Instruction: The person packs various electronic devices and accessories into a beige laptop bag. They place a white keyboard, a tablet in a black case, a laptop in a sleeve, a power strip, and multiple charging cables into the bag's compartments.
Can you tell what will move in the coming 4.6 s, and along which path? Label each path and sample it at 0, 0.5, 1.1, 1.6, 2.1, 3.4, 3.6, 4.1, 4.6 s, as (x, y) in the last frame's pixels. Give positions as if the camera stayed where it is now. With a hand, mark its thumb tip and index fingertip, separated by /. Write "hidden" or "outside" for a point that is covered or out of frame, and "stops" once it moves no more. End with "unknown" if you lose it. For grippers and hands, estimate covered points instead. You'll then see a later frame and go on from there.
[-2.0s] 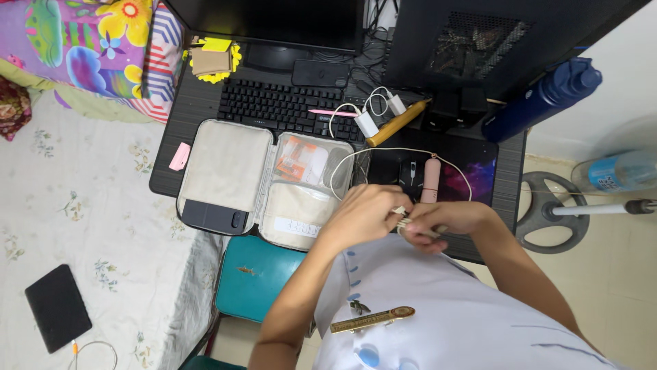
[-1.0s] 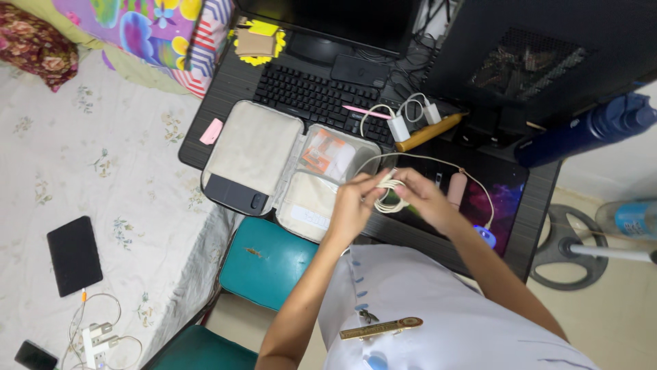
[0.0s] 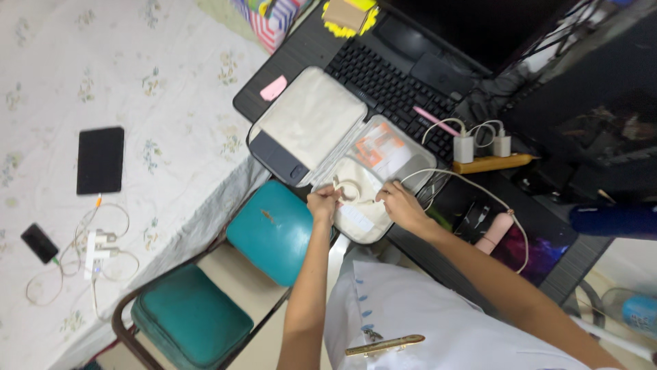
coiled white charging cable: (349, 190) (350, 181) (341, 175) (352, 177) (348, 177) hidden hidden hidden hidden
left hand: (339, 190)/(335, 187) (342, 181)/(338, 180) (333, 179)/(327, 180) (345, 178)/(340, 179) (344, 174)/(339, 175) (349, 157)/(342, 154) (359, 164)/(355, 158) (360, 153)/(362, 151) (360, 158)/(362, 146)
right hand: (388, 204)/(379, 200) (384, 212)/(378, 207) (387, 176)/(378, 174) (392, 172)/(381, 170) (377, 181)/(373, 180) (381, 180)/(380, 177) (381, 175)/(380, 171) (374, 193)/(376, 172) (373, 192)/(382, 166)

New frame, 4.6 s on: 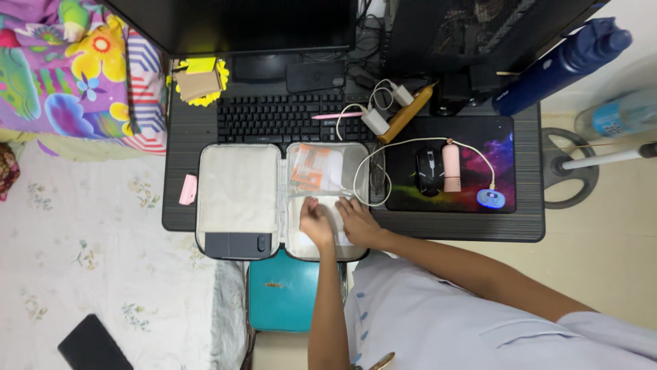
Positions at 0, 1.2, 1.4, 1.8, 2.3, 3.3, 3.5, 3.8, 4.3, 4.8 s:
pink stylus pen: (337, 115) (337, 115) (337, 115) (337, 115) (337, 115) (330, 134) (337, 131) (342, 132) (338, 136) (356, 121)
pink cylindrical power bank: (451, 168) (442, 160) (442, 161) (444, 151) (456, 172) (481, 179) (481, 178) (477, 174) (442, 168) (469, 146)
yellow power strip with white chargers: (406, 114) (406, 114) (406, 114) (406, 114) (406, 114) (386, 105) (392, 101) (404, 101) (407, 110) (407, 110)
left hand: (316, 208)/(310, 197) (441, 151)/(433, 136) (443, 148)/(427, 128) (446, 144)/(432, 119) (365, 120)/(369, 113) (359, 126)/(361, 127) (369, 129)/(369, 130) (380, 128)/(382, 122) (346, 114)/(349, 109) (357, 128)/(353, 125)
right hand: (347, 229)/(338, 203) (473, 190)/(478, 168) (475, 191)/(476, 167) (466, 174)/(470, 154) (444, 179)/(441, 177) (466, 183)/(466, 182) (466, 183)/(464, 182) (467, 178)/(461, 174) (428, 179)/(444, 167) (438, 163)/(446, 141)

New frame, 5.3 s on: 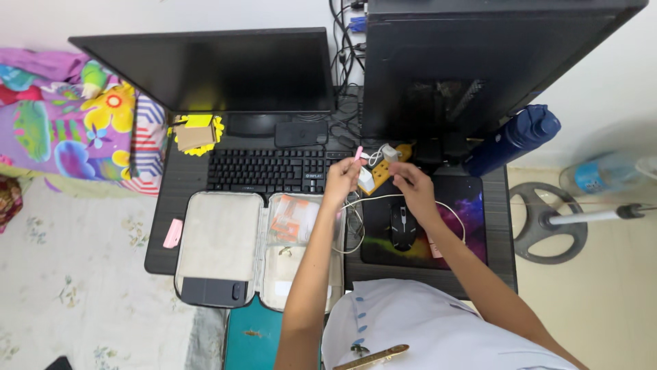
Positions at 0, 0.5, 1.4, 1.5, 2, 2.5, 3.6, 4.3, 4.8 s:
pink stylus pen: (357, 157) (369, 193) (363, 229) (360, 231) (348, 210) (357, 213) (307, 238) (276, 282) (244, 268)
short white charging cable: (375, 157) (382, 169) (392, 182) (390, 183) (389, 189) (396, 182) (409, 185) (392, 198) (396, 199)
left hand: (360, 163)/(366, 164) (366, 193)/(371, 191) (379, 228)/(382, 222) (373, 227)/(377, 224) (343, 212)/(345, 204) (352, 213)/(358, 204) (304, 207)/(312, 199) (269, 247)/(273, 236) (257, 235)/(258, 226)
right hand: (395, 178)/(392, 167) (373, 195)/(371, 181) (393, 163)/(390, 157) (388, 158)/(386, 155) (398, 159)/(395, 156) (361, 201)/(364, 202) (384, 203)/(383, 204) (366, 220)/(363, 212) (283, 229)/(275, 229)

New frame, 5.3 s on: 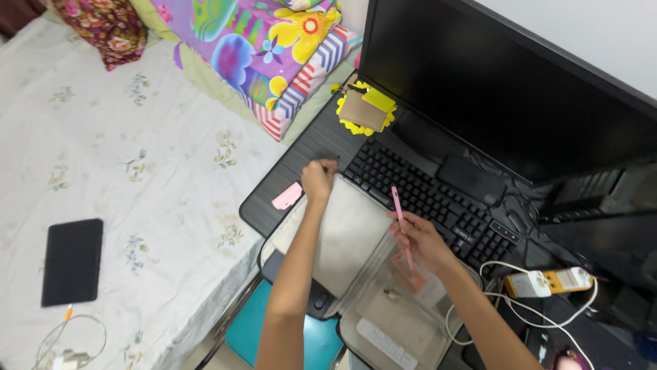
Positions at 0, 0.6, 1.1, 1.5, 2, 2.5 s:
pink stylus pen: (402, 228) (404, 224) (416, 234) (439, 270) (456, 299) (456, 296)
left hand: (334, 168)/(335, 164) (334, 166)/(337, 164) (408, 200)/(406, 190) (443, 238)/(447, 227) (455, 266)/(456, 251) (459, 261)/(457, 250)
right hand: (402, 220)/(389, 217) (405, 216)/(393, 213) (418, 226)/(404, 220) (443, 263)/(425, 252) (455, 290)/(437, 281) (452, 292)/(441, 278)

